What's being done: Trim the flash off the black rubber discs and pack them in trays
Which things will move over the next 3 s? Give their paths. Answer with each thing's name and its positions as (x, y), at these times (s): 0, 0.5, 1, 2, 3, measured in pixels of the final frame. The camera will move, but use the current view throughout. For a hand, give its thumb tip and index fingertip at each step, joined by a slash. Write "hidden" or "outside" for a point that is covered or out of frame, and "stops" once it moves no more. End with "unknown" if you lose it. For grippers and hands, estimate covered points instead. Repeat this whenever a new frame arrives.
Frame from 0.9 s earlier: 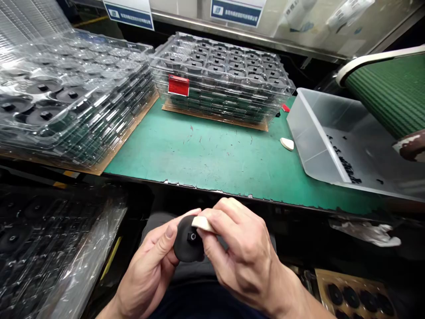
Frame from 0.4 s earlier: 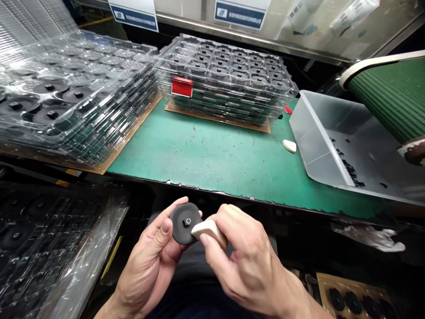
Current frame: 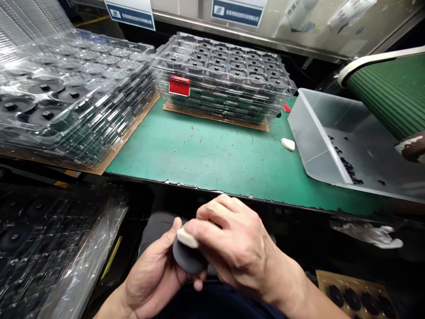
black rubber disc: (190, 254) (183, 217) (183, 223) (180, 227) (186, 240)
white trimming tool: (189, 237) (208, 225) (203, 234) (213, 226) (204, 227)
left hand: (183, 218)/(200, 236) (181, 230)/(171, 198) (171, 226)/(173, 198) (168, 211)/(180, 201) (177, 220)/(192, 215)
right hand: (200, 238)/(195, 236) (206, 227)/(208, 245) (205, 234)/(213, 248) (213, 222)/(224, 238) (206, 231)/(213, 242)

